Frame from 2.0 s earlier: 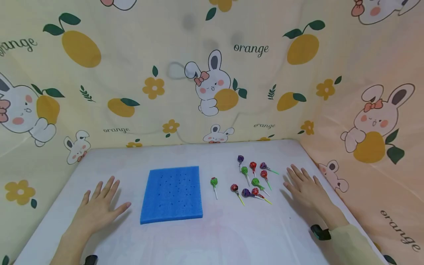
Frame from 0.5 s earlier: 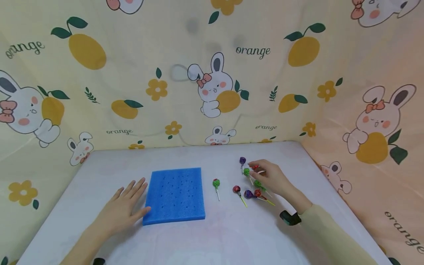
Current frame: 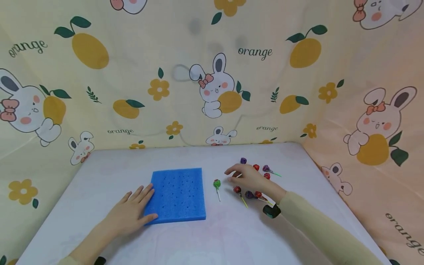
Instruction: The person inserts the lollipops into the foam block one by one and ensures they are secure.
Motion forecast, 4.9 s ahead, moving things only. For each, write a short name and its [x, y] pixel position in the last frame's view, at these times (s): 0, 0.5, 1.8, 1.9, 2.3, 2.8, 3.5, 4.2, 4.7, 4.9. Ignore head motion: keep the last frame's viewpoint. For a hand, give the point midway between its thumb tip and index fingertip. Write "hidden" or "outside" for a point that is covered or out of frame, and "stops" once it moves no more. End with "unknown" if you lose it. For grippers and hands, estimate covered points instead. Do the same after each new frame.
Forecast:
green lollipop: [217, 185] [217, 185] [213, 184] [212, 182] [203, 175] [187, 171] [172, 167] [164, 168] stops
right hand: [232, 177] [220, 179] [216, 179] [215, 177] [206, 171] [190, 168] [175, 165] [168, 166] stops

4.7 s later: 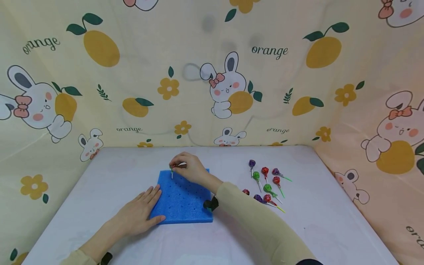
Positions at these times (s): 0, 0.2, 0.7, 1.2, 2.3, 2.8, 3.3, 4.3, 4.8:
right hand: [176, 167] [175, 168] [173, 170] [172, 171] [179, 168] [197, 169] [224, 174] [248, 192] [248, 192]

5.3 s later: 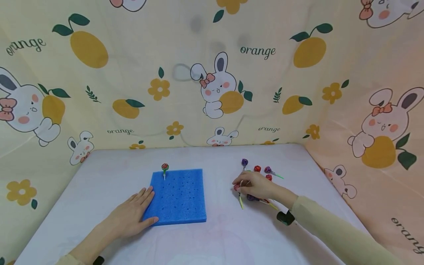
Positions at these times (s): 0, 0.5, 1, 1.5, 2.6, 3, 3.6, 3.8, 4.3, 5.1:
red and black lollipop: [237, 191] [227, 181] [214, 173] [197, 168] [176, 168] stops
right hand: [239, 187] [229, 179] [216, 170] [201, 165] [179, 165] [178, 167] [175, 170] [175, 170] [179, 168] [204, 165]

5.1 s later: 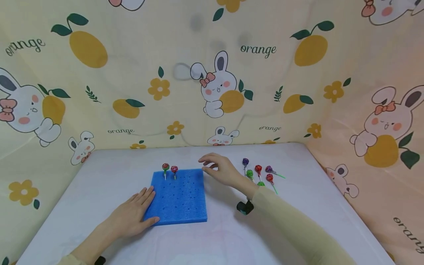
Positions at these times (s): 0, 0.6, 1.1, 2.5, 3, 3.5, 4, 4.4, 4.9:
purple lollipop: [252, 196] [252, 196] [252, 196] [250, 196] [243, 188] [230, 183] [215, 171] [203, 168] [193, 167]
right hand: [205, 165] [231, 176] [249, 189] [253, 197] [245, 188] [231, 183] [218, 169] [207, 166] [198, 164]

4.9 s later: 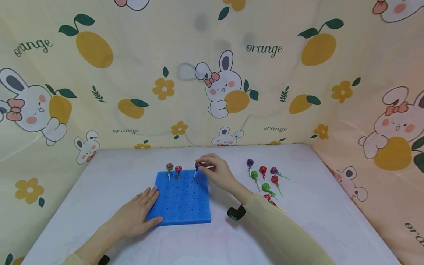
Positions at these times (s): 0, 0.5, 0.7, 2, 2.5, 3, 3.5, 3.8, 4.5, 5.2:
purple lollipop: [197, 167] [192, 167] [191, 168] [187, 170] stops
red lollipop with yellow stick: [268, 198] [268, 198] [268, 198] [268, 198] [268, 198] [268, 198] hidden hidden hidden [276, 202]
right hand: [202, 164] [196, 165] [195, 165] [190, 168] [191, 168] [196, 167] [214, 168] [228, 171] [258, 189] [275, 195]

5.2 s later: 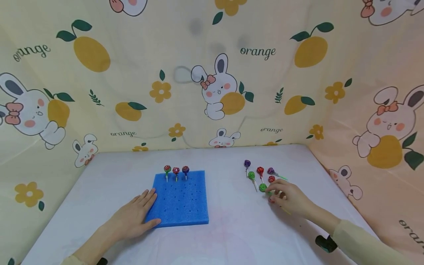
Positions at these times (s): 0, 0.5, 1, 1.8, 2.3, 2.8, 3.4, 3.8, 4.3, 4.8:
red lollipop with yellow stick: [272, 201] [271, 205] [269, 207] [264, 200] [247, 192] [229, 183] [205, 176] [194, 173] [181, 174] [168, 177]
right hand: [272, 195] [271, 198] [267, 205] [264, 201] [249, 191] [232, 183] [209, 174] [197, 171] [183, 171] [171, 175]

